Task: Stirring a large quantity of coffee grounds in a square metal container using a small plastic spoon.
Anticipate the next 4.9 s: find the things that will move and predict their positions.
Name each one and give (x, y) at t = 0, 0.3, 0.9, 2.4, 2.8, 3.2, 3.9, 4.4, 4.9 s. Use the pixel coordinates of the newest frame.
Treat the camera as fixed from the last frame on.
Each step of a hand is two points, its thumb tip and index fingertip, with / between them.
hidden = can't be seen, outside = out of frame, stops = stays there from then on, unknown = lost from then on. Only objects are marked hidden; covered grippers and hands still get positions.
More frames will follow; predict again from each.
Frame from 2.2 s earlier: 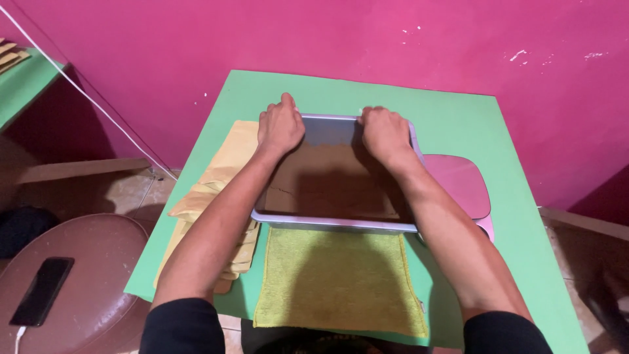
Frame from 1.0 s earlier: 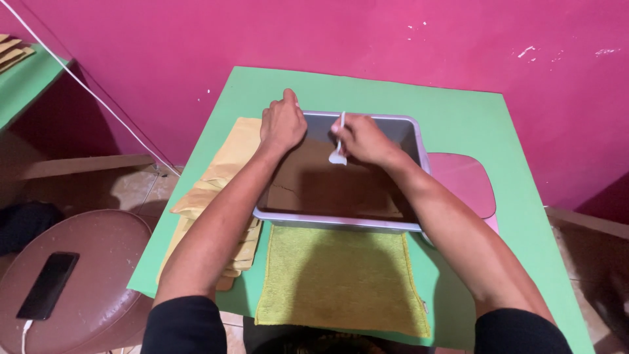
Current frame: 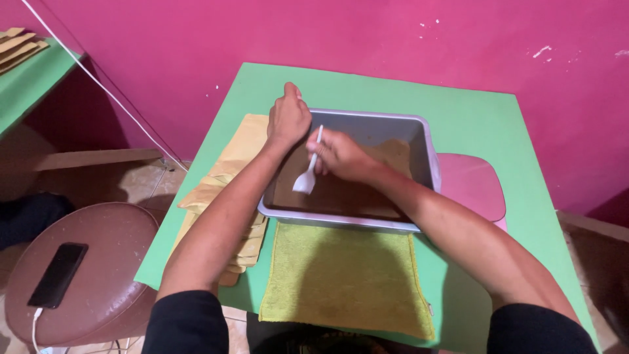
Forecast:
small white plastic spoon: (312, 163) (350, 134) (351, 133) (330, 139) (318, 150) (339, 137) (347, 138) (349, 134) (355, 136)
left hand: (298, 101)/(297, 99) (297, 101)/(297, 99) (297, 101)/(297, 100) (299, 100)/(298, 99) (298, 101)/(298, 100) (299, 103)/(298, 100) (307, 108)/(303, 108) stops
right hand: (309, 142)/(307, 150) (339, 119)/(341, 125) (338, 122)/(343, 126) (326, 128)/(324, 136) (319, 134)/(317, 134) (334, 128)/(334, 117) (343, 121)/(342, 115) (343, 145)/(345, 143) (350, 120)/(350, 115)

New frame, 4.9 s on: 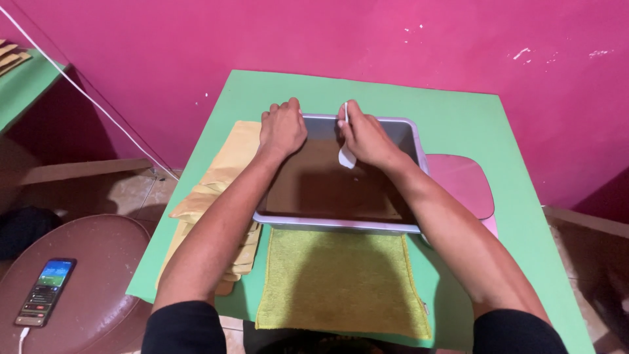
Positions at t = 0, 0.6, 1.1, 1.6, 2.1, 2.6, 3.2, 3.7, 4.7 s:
small white plastic spoon: (346, 141) (351, 139) (347, 152) (341, 142) (330, 140) (322, 157) (318, 157) (317, 146) (343, 152)
right hand: (340, 125)/(340, 120) (343, 123)/(345, 119) (337, 140)/(340, 136) (332, 132)/(337, 130) (328, 125)/(327, 124) (317, 144)/(317, 134) (313, 145)/(314, 135) (319, 129)/(317, 127) (332, 139)/(335, 141)

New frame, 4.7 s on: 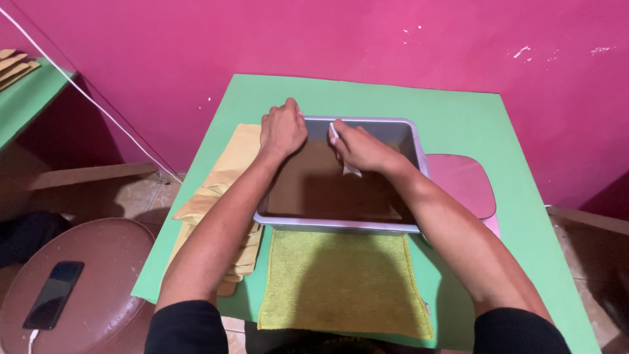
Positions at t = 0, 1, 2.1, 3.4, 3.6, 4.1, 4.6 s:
small white plastic spoon: (343, 153) (368, 114) (358, 137) (323, 151) (344, 134) (324, 153) (319, 147)
left hand: (299, 114)/(296, 117) (300, 116)/(296, 118) (296, 116)/(295, 116) (284, 104)/(285, 107) (287, 106)/(287, 111) stops
right hand: (332, 141)/(335, 143) (365, 111)/(368, 111) (352, 128)/(355, 125) (324, 136)/(324, 131) (343, 120)/(346, 117) (317, 150)/(316, 144) (321, 134)/(321, 127)

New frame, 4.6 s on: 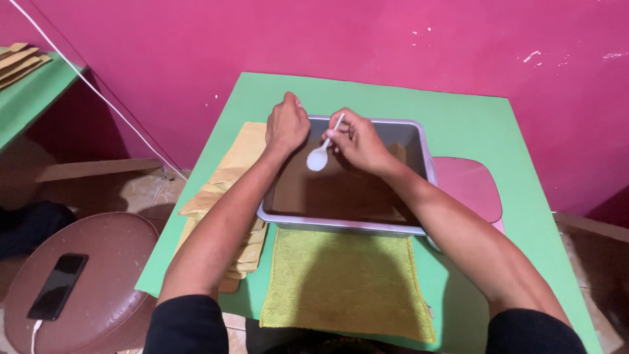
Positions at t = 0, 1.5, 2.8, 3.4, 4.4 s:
small white plastic spoon: (325, 145) (333, 152) (324, 151) (318, 150) (338, 138)
right hand: (327, 131)/(328, 124) (328, 145)/(326, 138) (319, 144)/(317, 136) (315, 143)/(315, 134) (334, 131)/(333, 125)

